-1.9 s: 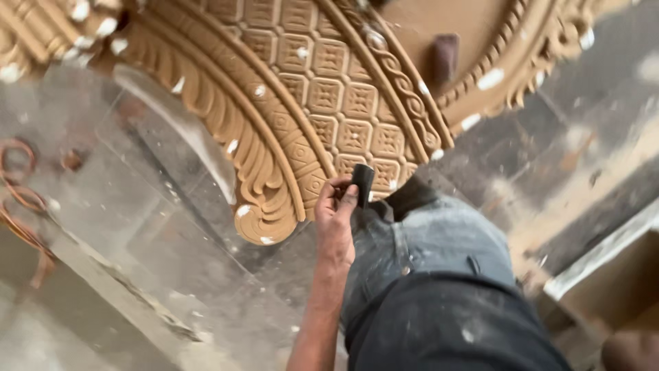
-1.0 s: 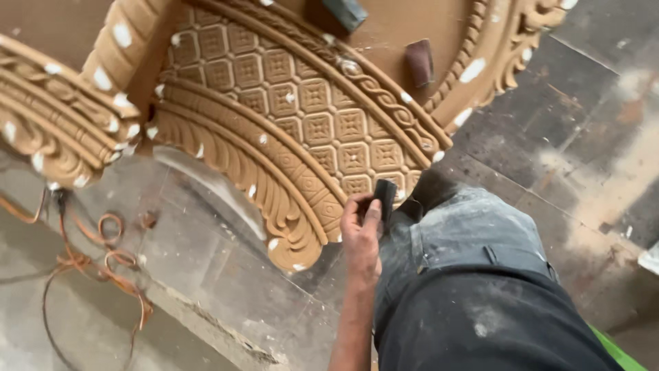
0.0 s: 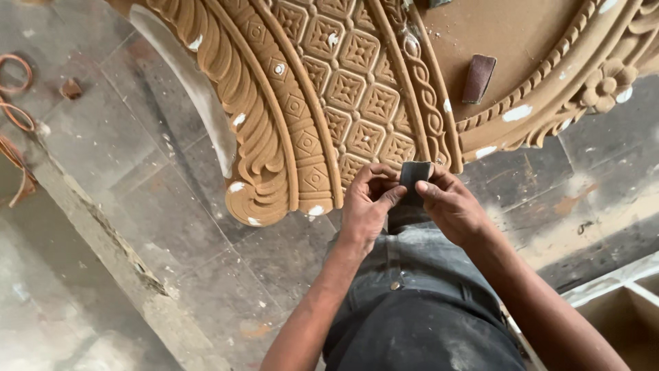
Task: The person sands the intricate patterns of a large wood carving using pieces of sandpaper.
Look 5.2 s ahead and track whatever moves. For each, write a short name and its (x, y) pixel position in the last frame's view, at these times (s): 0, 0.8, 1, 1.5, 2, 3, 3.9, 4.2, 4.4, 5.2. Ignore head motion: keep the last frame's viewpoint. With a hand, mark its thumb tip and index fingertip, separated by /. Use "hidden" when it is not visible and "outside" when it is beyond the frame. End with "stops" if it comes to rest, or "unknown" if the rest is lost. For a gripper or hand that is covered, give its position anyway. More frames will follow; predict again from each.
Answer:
small folded black sandpaper: (414, 177) (420, 190) (399, 181) (379, 156) (453, 148) (466, 145) (437, 162) (414, 170) (398, 160) (373, 113)
left hand: (404, 189)/(395, 173) (417, 191)/(422, 177) (395, 179)/(402, 171) (373, 151)/(377, 149) (420, 106)/(439, 99) (417, 117)/(436, 104) (419, 113)/(430, 107) (432, 136)/(442, 136) (419, 140)/(429, 131) (388, 82)/(389, 83)
right hand: (423, 183)/(412, 173) (419, 205)/(422, 189) (404, 196)/(405, 184) (374, 165)/(381, 157) (441, 151)/(449, 155) (488, 147)/(483, 140) (461, 166)/(453, 158) (430, 163)/(426, 158) (415, 155)/(420, 152) (386, 114)/(390, 112)

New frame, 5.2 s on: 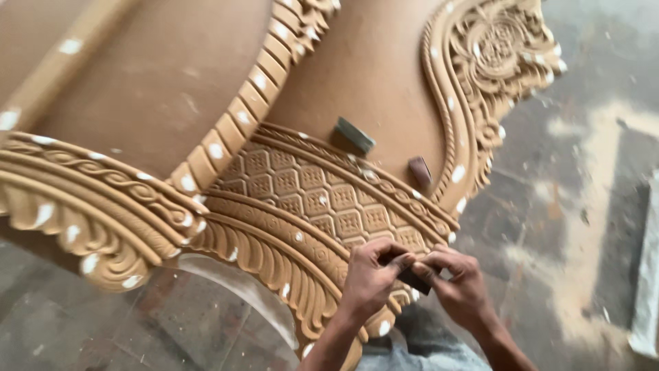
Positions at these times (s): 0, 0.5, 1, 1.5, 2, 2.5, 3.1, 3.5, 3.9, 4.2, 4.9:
small folded black sandpaper: (414, 277) (428, 261) (429, 265) (426, 273) (428, 273) (442, 283) (446, 287) (448, 291) (447, 316) (455, 306) (463, 267)
left hand: (412, 258)/(412, 257) (423, 254)/(418, 236) (429, 265)/(425, 256) (417, 257)/(418, 259) (419, 259)/(420, 262) (434, 273)/(438, 271) (438, 276)/(435, 279) (440, 291)/(444, 276) (440, 312)/(458, 300) (452, 309)/(460, 300) (453, 259)/(459, 246)
right hand: (418, 269)/(417, 264) (431, 251)/(424, 247) (430, 254)/(433, 260) (423, 264)/(430, 261) (432, 261)/(428, 263) (445, 271)/(456, 271) (448, 275)/(456, 276) (456, 286)/(456, 293) (444, 325)/(446, 316) (450, 316)/(452, 311) (452, 274)/(459, 269)

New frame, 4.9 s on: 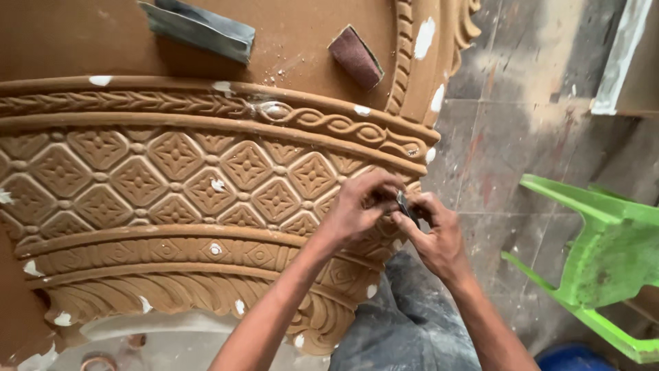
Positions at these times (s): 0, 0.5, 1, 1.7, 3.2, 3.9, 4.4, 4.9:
small folded black sandpaper: (407, 208) (410, 187) (411, 171) (422, 177) (436, 201) (443, 209) (448, 191) (434, 186)
left hand: (393, 204)/(398, 187) (393, 189)/(399, 178) (379, 158)/(385, 126) (374, 159)/(382, 130) (378, 163)/(387, 140) (384, 158)/(389, 139) (377, 163)/(388, 143) (382, 153)/(390, 144)
right hand: (396, 217)/(404, 207) (399, 195)/(400, 185) (406, 173)/(410, 161) (413, 176)/(418, 162) (423, 195)/(428, 183) (431, 198)/(434, 186) (434, 188)/(438, 179) (431, 190)/(432, 181)

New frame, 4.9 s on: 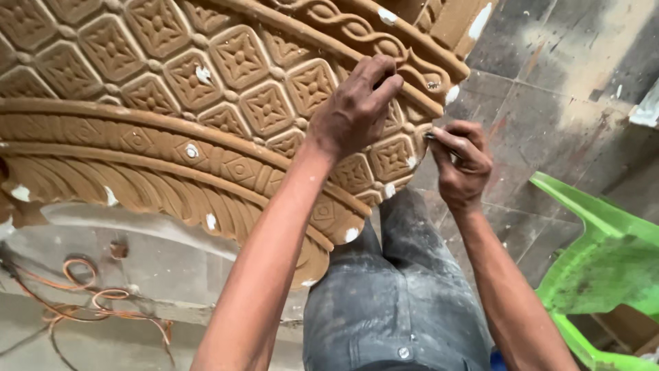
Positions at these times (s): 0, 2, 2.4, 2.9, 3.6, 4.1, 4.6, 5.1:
small folded black sandpaper: (437, 140) (408, 188) (420, 186) (423, 174) (404, 170) (409, 173) (398, 172) (431, 161)
right hand: (431, 143)/(435, 133) (406, 183)/(407, 181) (410, 181)/(415, 178) (411, 171)/(416, 168) (403, 172)/(399, 169) (401, 172)/(396, 167) (390, 178)/(385, 177) (408, 167)/(409, 169)

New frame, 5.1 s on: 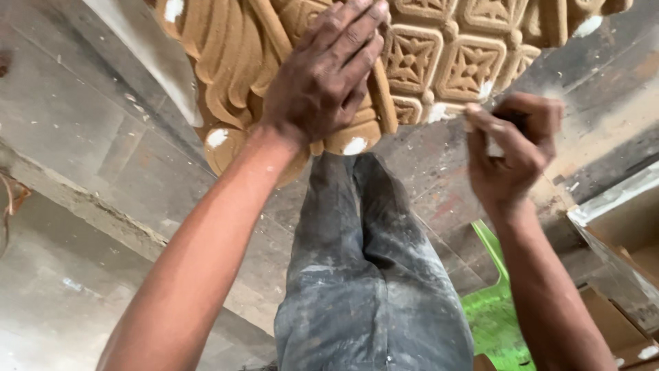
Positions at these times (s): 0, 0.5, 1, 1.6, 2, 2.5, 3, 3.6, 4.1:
small folded black sandpaper: (492, 122) (483, 111) (461, 111) (466, 112) (477, 118) (477, 120) (457, 115) (472, 118) (455, 116)
right hand: (458, 118)/(460, 119) (450, 113)/(453, 106) (440, 119)/(443, 115) (442, 121)/(443, 114) (439, 121)/(441, 116) (440, 122)/(441, 115) (432, 120)/(433, 115) (439, 122)/(438, 117) (431, 116)/(432, 118)

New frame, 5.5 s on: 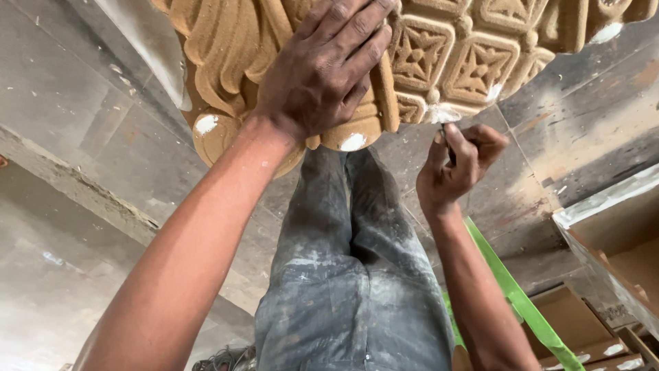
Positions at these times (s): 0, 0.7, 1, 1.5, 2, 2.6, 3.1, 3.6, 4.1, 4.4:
small folded black sandpaper: (448, 146) (436, 135) (440, 159) (444, 138) (442, 154) (435, 133) (431, 111) (425, 106) (419, 130) (417, 145)
right hand: (439, 131)/(447, 129) (423, 125)/(441, 121) (432, 132)/(445, 132) (435, 121)/(444, 120) (442, 134)/(449, 133) (432, 131)/(441, 124) (407, 120)/(405, 112) (394, 109)/(394, 111) (404, 122)/(402, 112) (404, 122)/(403, 119)

